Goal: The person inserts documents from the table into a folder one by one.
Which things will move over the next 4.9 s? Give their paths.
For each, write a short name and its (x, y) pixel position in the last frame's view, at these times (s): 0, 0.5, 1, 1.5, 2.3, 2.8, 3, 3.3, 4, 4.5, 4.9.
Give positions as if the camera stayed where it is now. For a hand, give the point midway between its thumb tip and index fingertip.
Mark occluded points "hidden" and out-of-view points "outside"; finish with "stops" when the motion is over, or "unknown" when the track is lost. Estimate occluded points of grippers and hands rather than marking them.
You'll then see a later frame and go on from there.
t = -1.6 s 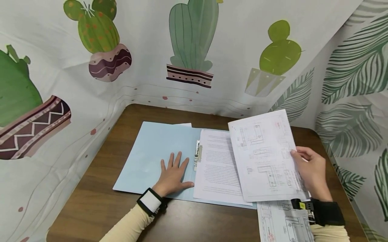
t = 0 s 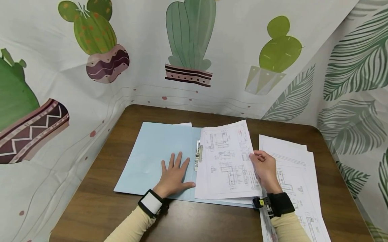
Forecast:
right hand: (248, 153) (247, 156) (245, 158) (244, 160) (243, 161) (243, 161) (244, 160) (252, 157) (290, 164) (308, 173) (311, 175)

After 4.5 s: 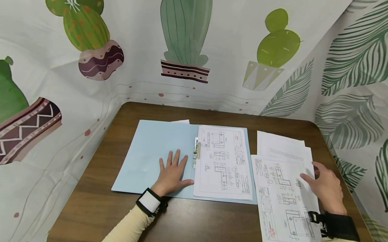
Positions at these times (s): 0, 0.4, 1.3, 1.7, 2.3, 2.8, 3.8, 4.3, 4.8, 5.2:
technical drawing sheet with red stamp: (287, 199) (287, 199) (287, 199) (287, 199) (288, 199) (287, 198) (289, 198) (295, 195) (310, 188) (307, 186)
right hand: (306, 169) (309, 171) (305, 174) (301, 175) (298, 177) (297, 176) (308, 174) (320, 170) (343, 161) (339, 158)

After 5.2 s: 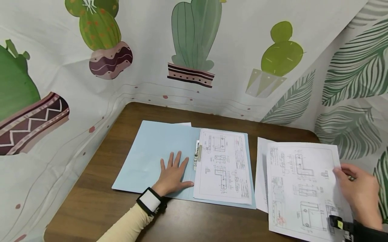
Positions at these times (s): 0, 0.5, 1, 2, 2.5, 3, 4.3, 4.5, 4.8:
technical drawing sheet with red stamp: (305, 190) (280, 174) (254, 167) (225, 164) stops
right hand: (338, 167) (302, 155) (272, 146) (243, 145) (242, 146) (241, 149) (241, 149) (242, 148) (251, 147)

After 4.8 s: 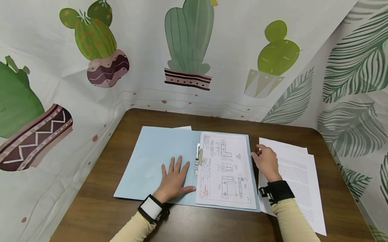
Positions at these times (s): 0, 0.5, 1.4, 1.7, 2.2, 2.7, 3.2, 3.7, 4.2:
printed text sheet: (292, 179) (292, 179) (292, 179) (292, 179) (277, 176) (281, 177) (280, 176) (280, 166) (287, 167)
right hand: (252, 149) (283, 155) (306, 171) (305, 173) (305, 176) (305, 175) (316, 173) (326, 159) (336, 152)

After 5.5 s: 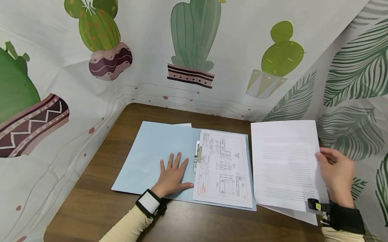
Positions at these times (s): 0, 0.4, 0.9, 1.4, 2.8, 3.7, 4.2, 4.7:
printed text sheet: (287, 165) (277, 161) (260, 160) (245, 161) (226, 165) (224, 166) stops
right hand: (316, 151) (303, 147) (285, 147) (268, 148) (247, 151) (245, 152) stops

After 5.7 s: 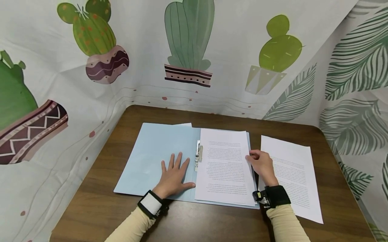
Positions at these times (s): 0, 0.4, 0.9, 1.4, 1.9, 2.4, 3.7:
light blue folder: (187, 165) (187, 165) (187, 165) (187, 165) (191, 164) (192, 167) (193, 172)
printed text sheet: (224, 165) (225, 166) (228, 167) (231, 170) stops
right hand: (245, 154) (245, 153) (246, 154) (253, 157) (257, 163) stops

